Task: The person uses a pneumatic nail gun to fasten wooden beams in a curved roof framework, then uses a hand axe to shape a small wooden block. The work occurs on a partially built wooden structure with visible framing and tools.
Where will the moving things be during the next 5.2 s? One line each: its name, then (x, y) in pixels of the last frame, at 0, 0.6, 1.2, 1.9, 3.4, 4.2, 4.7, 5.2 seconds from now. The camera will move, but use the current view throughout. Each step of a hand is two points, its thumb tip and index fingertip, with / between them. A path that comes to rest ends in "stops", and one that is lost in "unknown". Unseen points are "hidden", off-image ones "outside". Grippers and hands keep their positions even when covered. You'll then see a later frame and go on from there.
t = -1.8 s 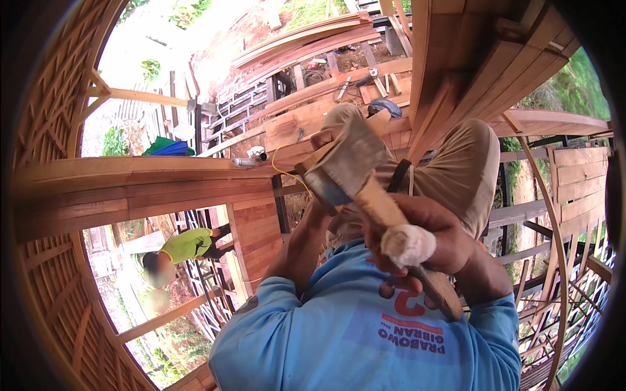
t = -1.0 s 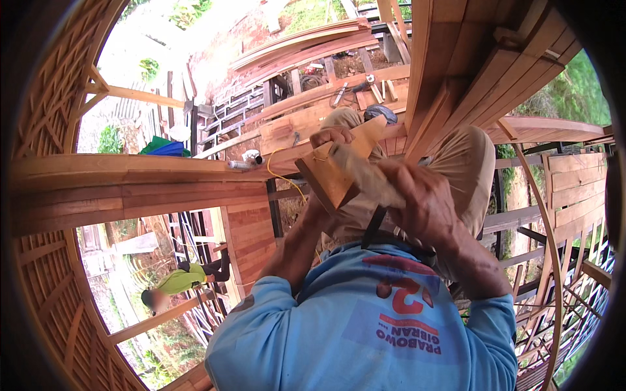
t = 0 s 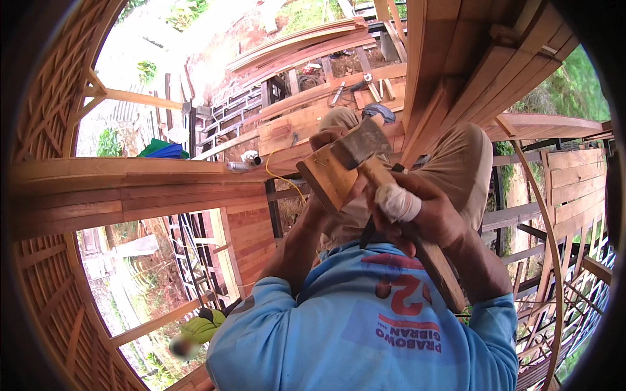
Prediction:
hand axe with wooden handle: (379, 179) (387, 187) (390, 190) (391, 156) (401, 159) (389, 211) (394, 172) (393, 131)
long light wooden plank: (333, 171) (341, 163) (340, 155) (333, 166) (337, 171) (336, 168) (335, 173) (343, 165)
left hand: (374, 166)/(359, 145) (373, 164)/(348, 138) (360, 157)/(339, 130) (360, 166)/(336, 136) (362, 168)/(344, 140) (363, 171)/(350, 140) stops
right hand: (387, 190)/(370, 203) (382, 204)/(381, 175) (383, 181)/(382, 154) (376, 186)/(373, 141) (373, 191)/(382, 147) (402, 261)/(365, 202) (401, 227)/(373, 169) (388, 181)/(379, 144)

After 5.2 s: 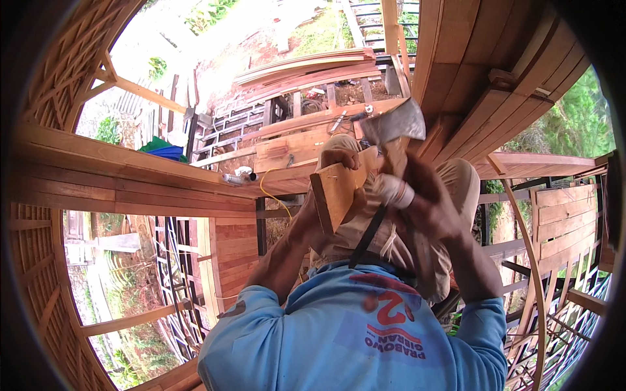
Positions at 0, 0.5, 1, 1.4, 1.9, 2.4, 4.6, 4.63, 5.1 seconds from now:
hand axe with wooden handle: (395, 156) (382, 221) (381, 180) (391, 187) (383, 165) (390, 165) (438, 191) stops
long light wooden plank: (344, 184) (342, 181) (344, 186) (345, 184) (340, 189) (343, 191) (299, 72) (306, 76) (301, 90)
right hand: (387, 199)/(381, 167) (385, 219)/(379, 189) (399, 195)/(389, 166) (389, 206)/(391, 174) (383, 190)/(368, 168) (384, 200)/(375, 163) (423, 186)/(424, 197) (423, 187)/(423, 197) (422, 188)/(418, 190)

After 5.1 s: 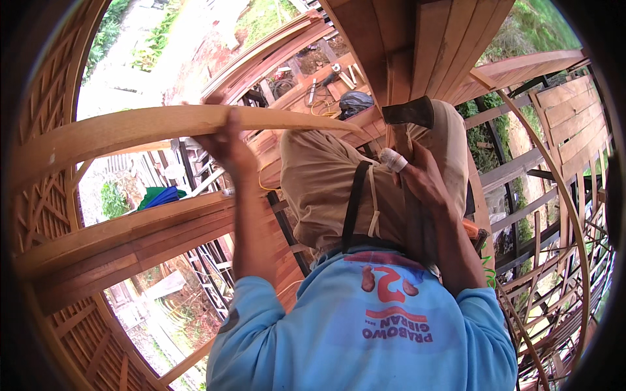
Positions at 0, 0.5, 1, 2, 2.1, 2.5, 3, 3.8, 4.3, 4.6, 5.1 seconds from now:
hand axe with wooden handle: (404, 145) (394, 146) (320, 165) (287, 185) (284, 200) (294, 165) (285, 177) (296, 168) (292, 158) (294, 170) (287, 186)
long light wooden plank: (210, 119) (218, 141) (193, 219) (183, 231) (178, 230) (184, 233) stops
left hand: (225, 110)/(198, 100) (183, 139)/(190, 127) (140, 274)/(129, 239) (139, 281)/(123, 249) (134, 274)/(121, 241) (144, 280)/(128, 245) (146, 277)/(129, 243) (154, 280)/(135, 244) (151, 277)/(135, 242) (151, 273)/(136, 239) (149, 269)/(134, 237)
right hand: (386, 153)/(388, 152) (383, 158)/(383, 140) (316, 186)/(318, 164) (293, 210)/(280, 183) (299, 205)/(279, 181) (290, 187)/(296, 181) (289, 204)/(286, 180) (295, 185)/(299, 187) (293, 188)/(290, 174) (292, 195)/(303, 194) (304, 210)/(289, 183)

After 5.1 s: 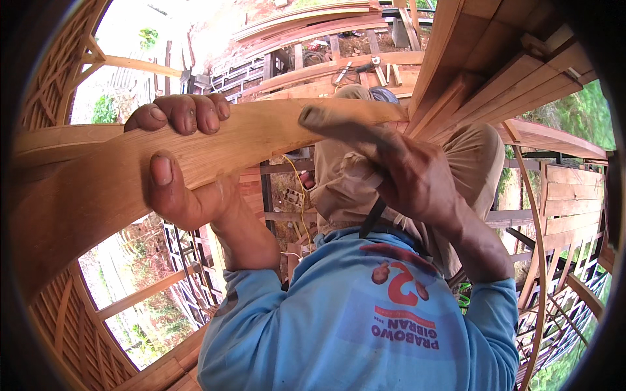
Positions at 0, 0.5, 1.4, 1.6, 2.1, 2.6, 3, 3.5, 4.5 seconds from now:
hand axe with wooden handle: (362, 140) (373, 122) (372, 128) (377, 142) (378, 127) (353, 151) (359, 144) (376, 131) (370, 156)
long light wooden plank: (237, 137) (239, 139) (241, 141) (239, 141) (240, 143) (242, 144) (245, 144) (246, 144) (242, 152)
left hand: (151, 177)/(153, 115) (160, 186)/(160, 118) (160, 181)/(163, 119) (162, 187)/(160, 120) (167, 191)/(158, 125) (167, 179)/(168, 117) (172, 175)/(171, 115) (197, 147)/(174, 97) (183, 205)/(167, 136)
right hand: (367, 173)/(370, 137) (364, 156)/(360, 145) (365, 152)/(363, 151) (380, 154)/(364, 168) (369, 147)/(363, 151) (375, 163)/(371, 140) (384, 164)/(380, 141) (389, 160)/(390, 135) (369, 180)/(355, 173)

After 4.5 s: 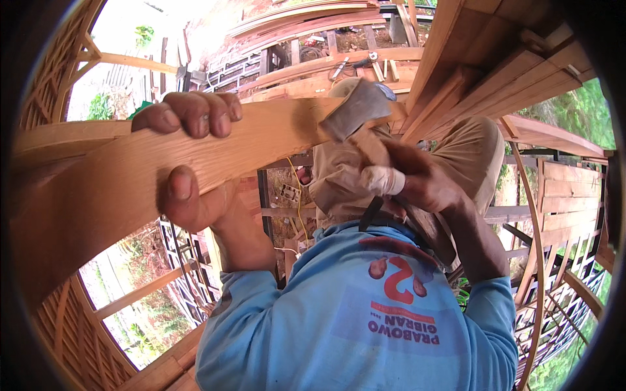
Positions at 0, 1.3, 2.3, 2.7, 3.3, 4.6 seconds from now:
hand axe with wooden handle: (372, 147) (397, 118) (390, 135) (371, 125) (363, 126) (382, 120)
long light wooden plank: (243, 138) (251, 131) (246, 128) (245, 117) (253, 119) (259, 130)
left hand: (179, 194)/(163, 122) (220, 185)/(216, 79) (164, 133)/(171, 109) (161, 102)/(178, 97) (177, 103)/(195, 94) (181, 154)/(193, 103)
right hand: (371, 170)/(356, 165) (404, 155)/(396, 114) (384, 145)/(377, 154) (361, 127)/(350, 140) (368, 157)/(368, 119) (395, 147)/(398, 126)

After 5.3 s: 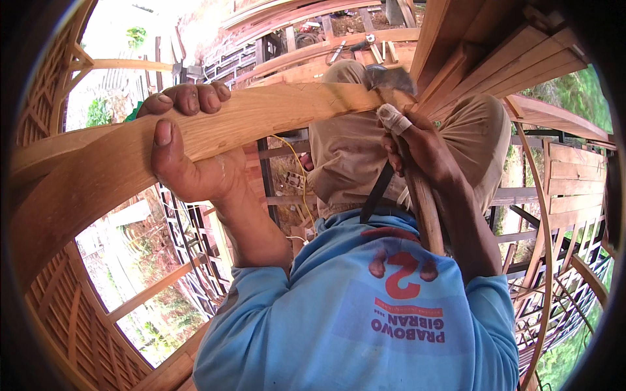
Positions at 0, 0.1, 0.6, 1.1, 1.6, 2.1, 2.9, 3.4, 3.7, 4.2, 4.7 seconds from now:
hand axe with wooden handle: (393, 109) (382, 118) (373, 117) (388, 112) (370, 117) (383, 119) (376, 114) (374, 125) (382, 120) (360, 122) (392, 117)
long light wooden plank: (237, 117) (238, 116) (240, 119) (242, 122) (242, 121) (246, 123) (248, 122) stops
left hand: (152, 140)/(164, 101) (153, 142)/(163, 101) (150, 148)/(158, 101) (155, 151)/(165, 108) (156, 151)/(165, 107) (158, 158)/(167, 108) (165, 156)/(164, 107) (169, 166)/(167, 112) (164, 168)/(163, 113) (172, 154)/(169, 105) (172, 165)/(171, 110)
right hand: (387, 110)/(382, 129) (383, 114)/(373, 137) (365, 145)/(361, 130) (378, 133)/(389, 126) (373, 154)/(372, 117) (374, 121)/(369, 133) (372, 147)/(389, 124) (371, 138)/(359, 141) (376, 133)/(365, 133) (382, 148)/(387, 127) (385, 144)/(396, 118)

